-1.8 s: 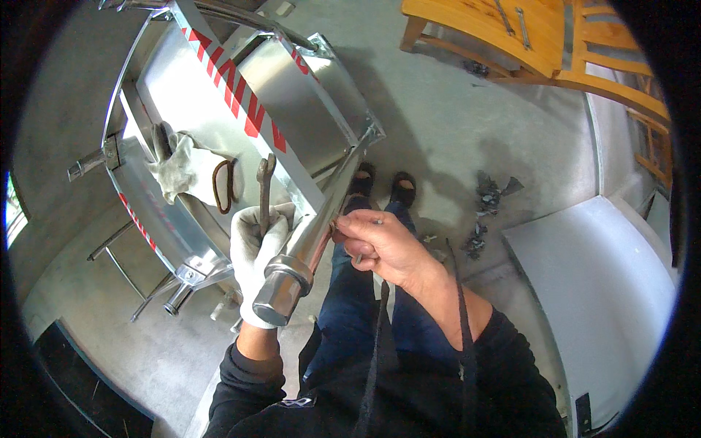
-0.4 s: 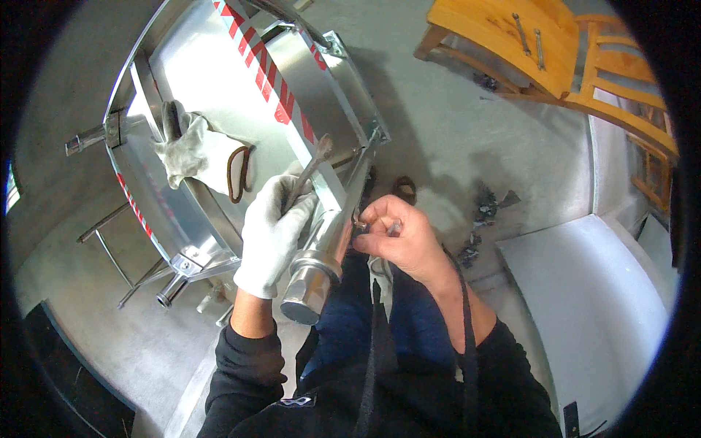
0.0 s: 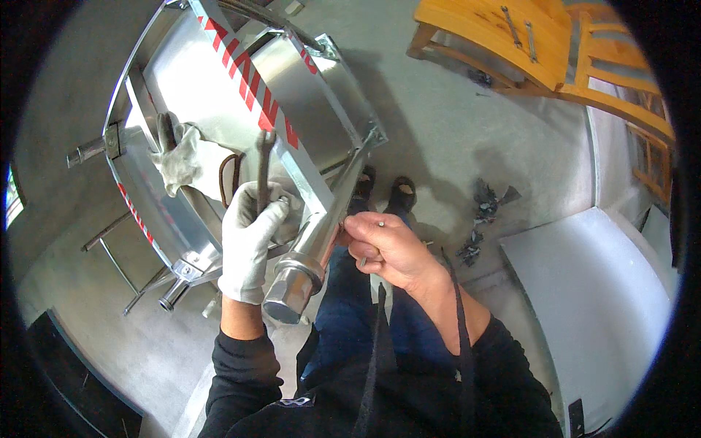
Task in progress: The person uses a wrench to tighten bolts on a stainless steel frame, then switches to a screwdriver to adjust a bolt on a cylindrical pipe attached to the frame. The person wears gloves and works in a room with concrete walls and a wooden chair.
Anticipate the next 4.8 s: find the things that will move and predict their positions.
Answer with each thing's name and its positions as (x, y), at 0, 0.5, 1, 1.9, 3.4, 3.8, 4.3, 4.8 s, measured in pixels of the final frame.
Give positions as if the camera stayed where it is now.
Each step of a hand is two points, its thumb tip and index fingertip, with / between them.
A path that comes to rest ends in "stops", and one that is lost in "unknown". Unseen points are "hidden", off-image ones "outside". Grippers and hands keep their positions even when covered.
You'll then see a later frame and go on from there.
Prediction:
dark open-end wrench: (263, 181) (262, 177) (277, 174) (284, 179) (173, 188) (162, 204) (192, 189) (180, 196)
white work glove with brown cuff: (197, 165) (197, 165) (197, 165) (197, 165) (197, 165) (197, 165) (230, 144) (138, 137)
long silver bolt: (350, 227) (354, 228) (362, 228) (381, 238) (259, 221) (166, 211) hidden hidden
thin silver hex key: (371, 246) (390, 228) (391, 246) (414, 257) (337, 227) hidden hidden hidden
left hand: (281, 203)/(279, 192) (280, 204)/(281, 191) (289, 202)/(292, 189) (284, 209)/(296, 196) (175, 210)/(187, 202) (162, 214)/(169, 208) (191, 208)/(193, 196) (185, 209)/(183, 195)
right hand: (349, 220)/(343, 232) (353, 238)/(362, 234) (360, 239)/(368, 237) (383, 249)/(388, 245) (275, 237)/(285, 226) (163, 212)/(174, 197) (265, 170)/(266, 143) (148, 172)/(167, 154)

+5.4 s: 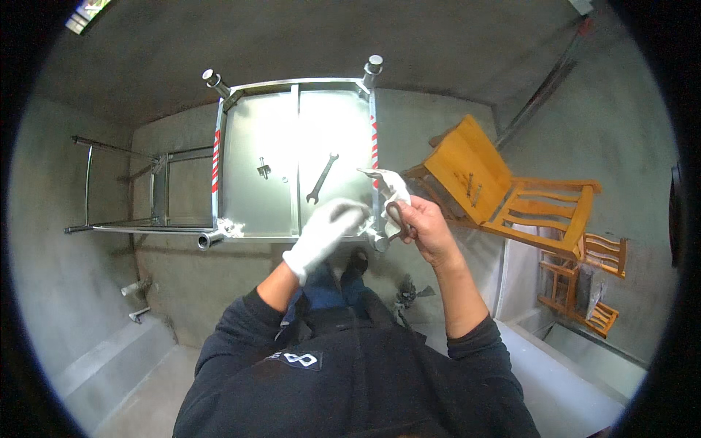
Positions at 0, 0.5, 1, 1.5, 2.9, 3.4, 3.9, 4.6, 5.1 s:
white work glove with brown cuff: (392, 193) (386, 224) (368, 253) (391, 276) (352, 237) (413, 250) (430, 255) (440, 253) (460, 250)
left hand: (357, 218)/(361, 209) (388, 282)/(389, 252) (331, 253)/(370, 241) (367, 279)/(399, 260) (368, 259)/(371, 251) (386, 294)/(387, 288) (414, 313)/(408, 309) (430, 334)/(420, 328) (435, 348)/(431, 338)
right hand: (396, 204)/(389, 212) (386, 269)/(382, 265) (418, 296)/(411, 287) (406, 324)/(410, 314) (391, 272)/(387, 272) (414, 255)/(408, 264) (451, 237)/(434, 218) (432, 209)/(412, 205) (480, 186)/(455, 177)

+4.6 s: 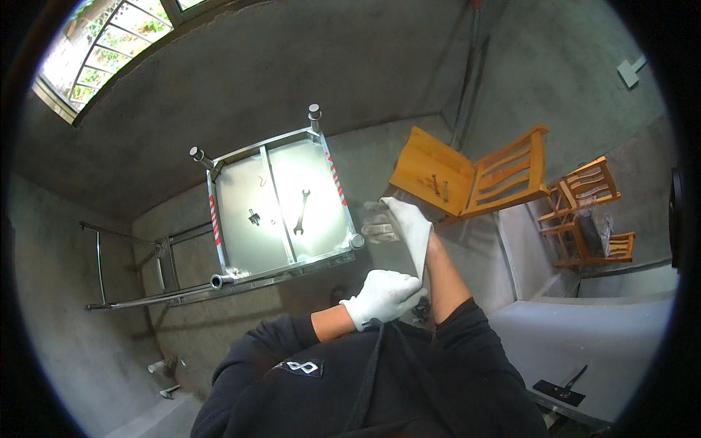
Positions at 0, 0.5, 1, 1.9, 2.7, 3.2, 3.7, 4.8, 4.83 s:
dark open-end wrench: (302, 212) (302, 212) (302, 212) (300, 212) (306, 165) (312, 142) (326, 145) (303, 173) (303, 173)
white work glove with brown cuff: (405, 226) (412, 211) (400, 229) (462, 129) (374, 110) (352, 100) (351, 114) (349, 128) (349, 128)
thin silver hex key: hidden hidden hidden hidden (365, 116) (345, 107) (344, 120) (332, 134) (332, 134)
left hand: (422, 294)/(412, 292) (429, 301)/(424, 295) (356, 185)/(363, 193) (303, 223)/(291, 217) (314, 174)/(311, 178) (321, 151)/(316, 152) (311, 147)/(310, 151) (313, 175)/(307, 174) (313, 175)/(307, 173)
right hand: (390, 198)/(374, 202) (413, 161)/(391, 163) (374, 227)/(369, 209) (450, 110)/(449, 114) (353, 112)/(354, 117) (335, 106)/(336, 111) (334, 118)/(335, 123) (332, 130)/(335, 135) (332, 131)/(334, 136)

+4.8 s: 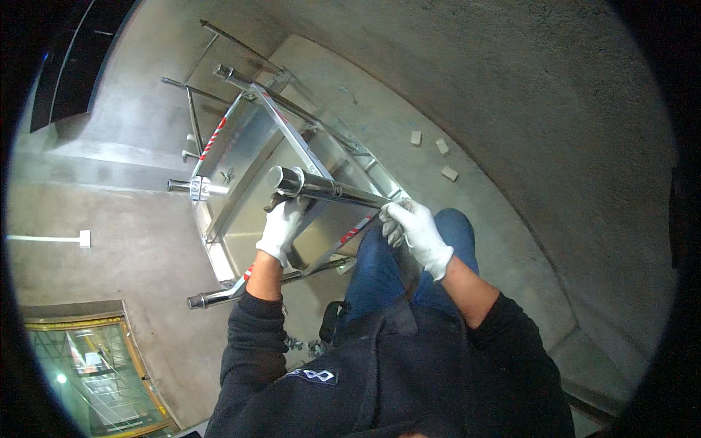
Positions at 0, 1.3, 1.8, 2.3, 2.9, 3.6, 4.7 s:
dark open-end wrench: (285, 200) (287, 189) (298, 180) (315, 183) (306, 206) (302, 201) (297, 179)
white work glove with brown cuff: (416, 233) (436, 243) (447, 243) (439, 245) (435, 242) (435, 243) (407, 230)
thin silver hex key: (384, 208) (399, 222) (431, 239) (424, 241) (414, 232) (409, 226) (375, 204)
left hand: (305, 212)/(306, 201) (268, 183)/(263, 175) (296, 182)/(298, 179) (310, 186)/(305, 182) (310, 202)/(304, 188) (311, 203)/(306, 194) (311, 195)/(309, 193)
right hand: (391, 204)/(387, 213) (412, 216)/(409, 222) (423, 218)/(421, 224) (415, 220)/(413, 227) (411, 219)/(409, 225) (409, 218)/(407, 223) (381, 204)/(376, 211)

